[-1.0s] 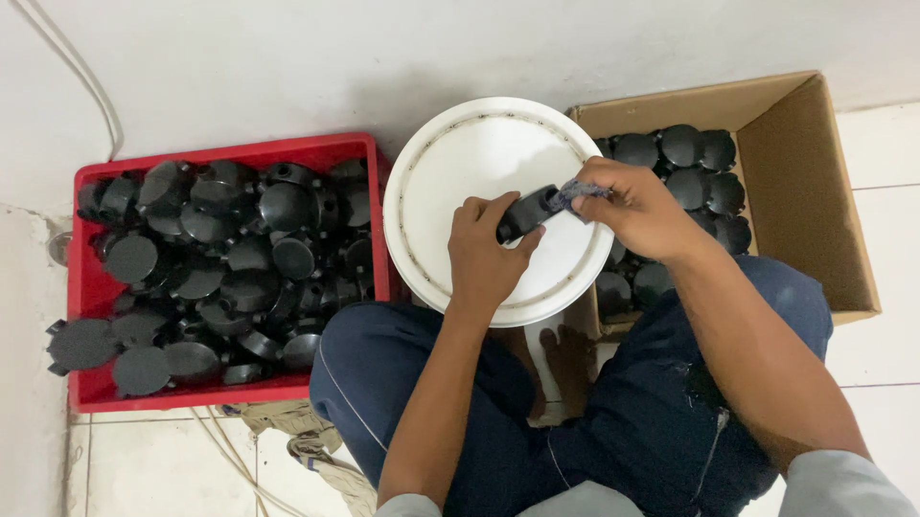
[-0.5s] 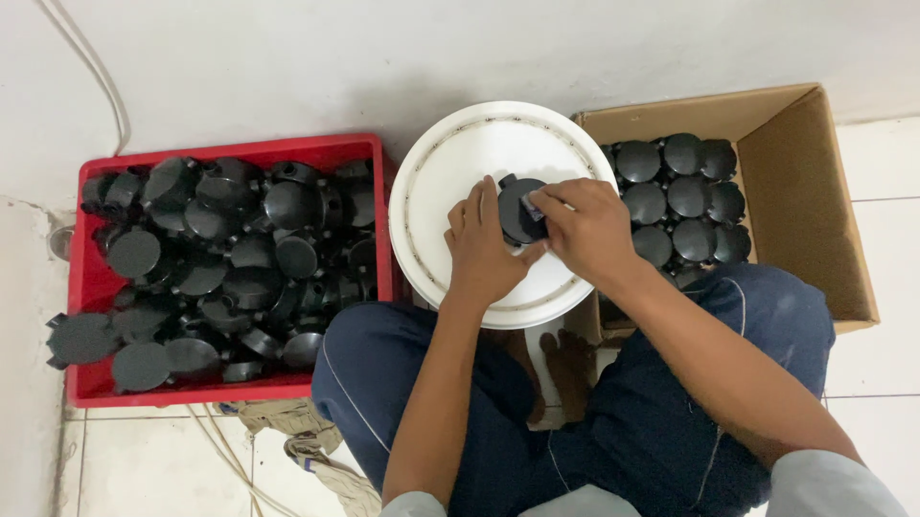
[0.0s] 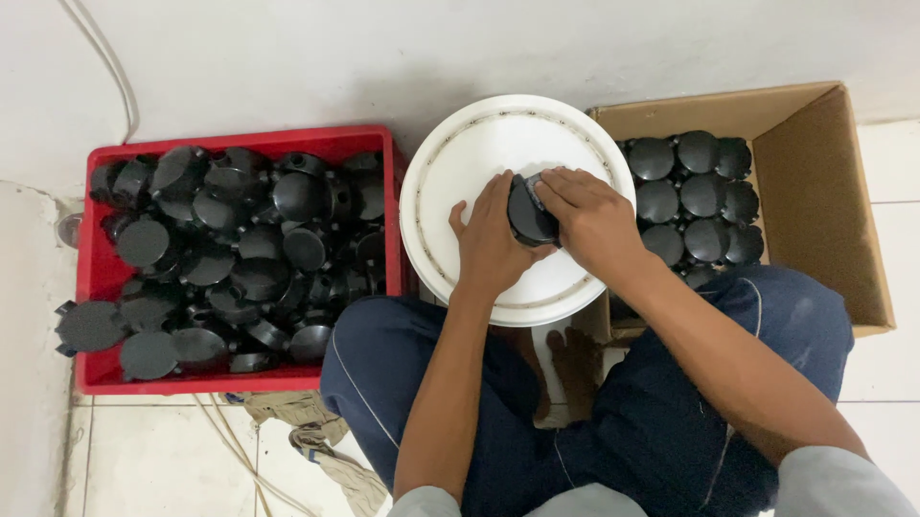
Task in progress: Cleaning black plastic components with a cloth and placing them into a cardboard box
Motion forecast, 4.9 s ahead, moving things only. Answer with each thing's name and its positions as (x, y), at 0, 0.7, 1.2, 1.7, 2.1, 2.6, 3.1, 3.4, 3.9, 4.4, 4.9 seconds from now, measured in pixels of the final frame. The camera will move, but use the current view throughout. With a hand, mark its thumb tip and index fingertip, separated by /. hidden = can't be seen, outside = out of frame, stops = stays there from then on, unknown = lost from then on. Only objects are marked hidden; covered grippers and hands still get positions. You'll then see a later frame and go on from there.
round black plastic component: (530, 211) (530, 212) (535, 212) (538, 212) (543, 210) (542, 211) (533, 211) (544, 209) (530, 201) (580, 211) (771, 183)
small dark patterned cloth: (535, 188) (535, 181) (536, 190) (548, 196) (544, 224) (533, 205) (521, 186) (551, 233) (561, 224) (571, 216) (580, 208)
left hand: (551, 251)/(509, 176) (548, 251)/(509, 179) (547, 254)/(511, 178) (547, 254)/(510, 177) (549, 254)/(510, 176) (540, 256)/(513, 171) (546, 254)/(518, 179) (550, 256)/(525, 175) (539, 243)/(513, 165) (598, 255)/(578, 176) (728, 185)/(726, 176)
right hand: (553, 200)/(536, 187) (539, 215)/(522, 203) (550, 199)/(533, 186) (569, 213)/(552, 195) (568, 240)/(545, 229) (549, 243)/(528, 237) (538, 207)/(519, 197) (577, 250)/(557, 243) (583, 223)/(566, 206) (590, 234)/(592, 183) (799, 199)/(817, 145)

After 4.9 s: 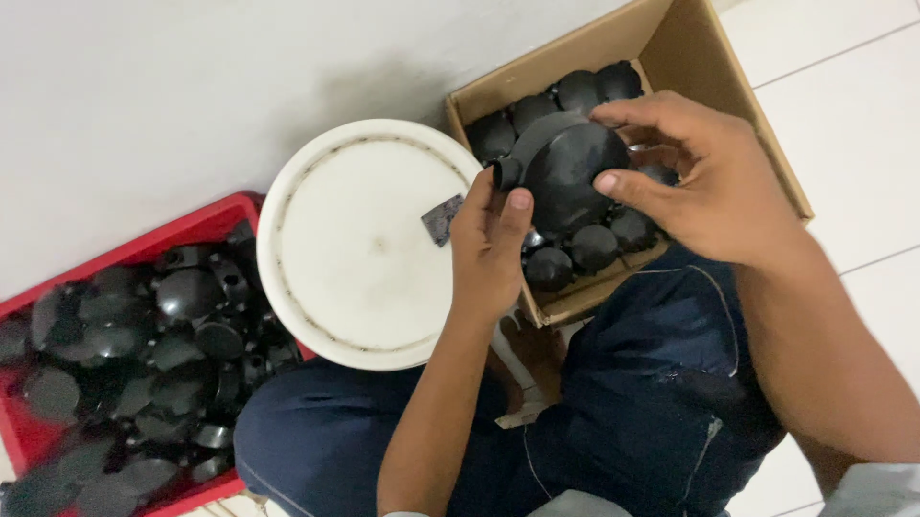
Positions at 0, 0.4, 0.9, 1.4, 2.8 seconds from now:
round black plastic component: (569, 172) (678, 185) (658, 227) (644, 231) (640, 223)
left hand: (521, 193)/(533, 171) (642, 190)/(643, 188) (637, 260)/(629, 255) (641, 258)/(636, 256) (619, 265)/(618, 251)
right hand: (600, 182)/(597, 118) (701, 192)/(688, 163) (670, 230)/(672, 218) (648, 230)/(645, 213) (675, 199)/(666, 186)

